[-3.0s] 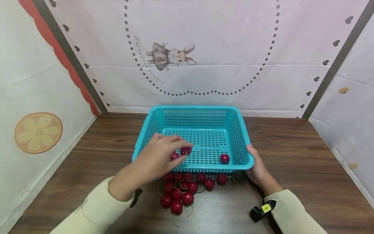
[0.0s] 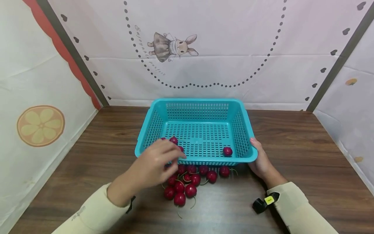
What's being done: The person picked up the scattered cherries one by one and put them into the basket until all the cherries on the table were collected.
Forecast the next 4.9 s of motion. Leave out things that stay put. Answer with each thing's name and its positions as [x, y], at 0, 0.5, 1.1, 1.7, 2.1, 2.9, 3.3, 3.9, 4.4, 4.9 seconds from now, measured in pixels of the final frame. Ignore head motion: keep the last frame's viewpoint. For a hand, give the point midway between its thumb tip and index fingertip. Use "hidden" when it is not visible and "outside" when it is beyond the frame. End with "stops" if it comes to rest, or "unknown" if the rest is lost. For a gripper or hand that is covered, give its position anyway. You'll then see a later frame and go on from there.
dark red cherry: [191, 190] hidden hidden hidden hidden [172, 134] [167, 139] [167, 143] stops
left hand: [175, 159] [188, 194] [191, 195] [194, 194] [202, 194] [169, 136] [166, 141] [166, 145] stops

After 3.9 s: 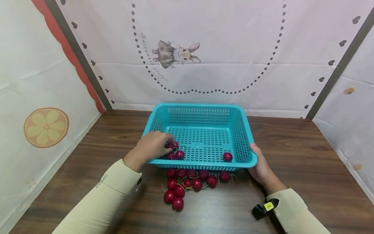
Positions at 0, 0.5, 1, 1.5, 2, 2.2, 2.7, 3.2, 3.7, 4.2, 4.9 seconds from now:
dark red cherry: [178, 204] [178, 204] [178, 204] [178, 204] [178, 204] [178, 204] [178, 205] [179, 205] [181, 207] [194, 205] [178, 153]
left hand: [167, 148] [167, 148] [169, 146] [170, 138] [179, 146] [185, 167] [176, 201] [171, 205] [174, 209] [192, 206] [174, 155]

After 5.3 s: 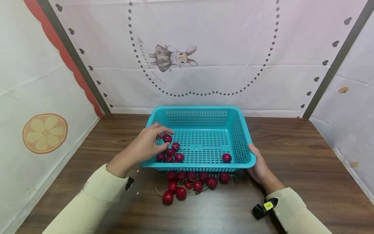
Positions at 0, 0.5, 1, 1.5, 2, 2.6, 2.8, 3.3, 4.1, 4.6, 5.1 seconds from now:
left hand: [165, 140] [165, 138] [164, 142] [164, 145] [165, 144] [166, 135] [168, 147] [169, 185] [166, 202] stops

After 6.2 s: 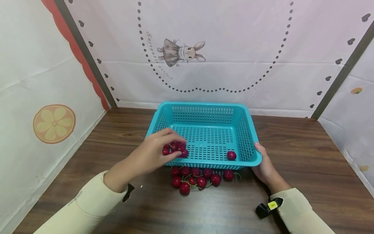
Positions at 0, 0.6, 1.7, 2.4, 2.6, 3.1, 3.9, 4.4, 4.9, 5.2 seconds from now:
dark red cherry: [181, 147] [173, 140] [170, 141] stops
left hand: [177, 150] [173, 143] [171, 143] [180, 162] [183, 170] [181, 187] stops

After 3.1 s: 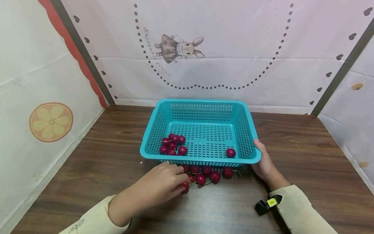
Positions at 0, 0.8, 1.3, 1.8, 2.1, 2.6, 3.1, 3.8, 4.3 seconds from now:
dark red cherry: [185, 187] [185, 187] [185, 188] [185, 188] [186, 188] [187, 187] [191, 184] [182, 151] [170, 137]
left hand: [180, 186] [178, 186] [178, 186] [179, 186] [180, 186] [181, 186] [186, 184] [177, 152] [165, 139]

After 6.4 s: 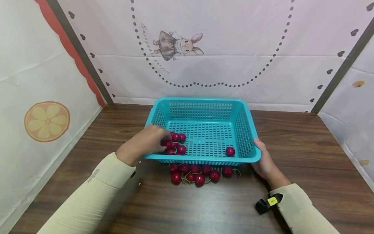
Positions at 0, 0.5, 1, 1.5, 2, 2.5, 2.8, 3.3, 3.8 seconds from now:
left hand: [163, 145] [165, 142] [168, 144] [172, 175] [171, 177] [171, 178] [172, 179] [172, 178] [175, 181]

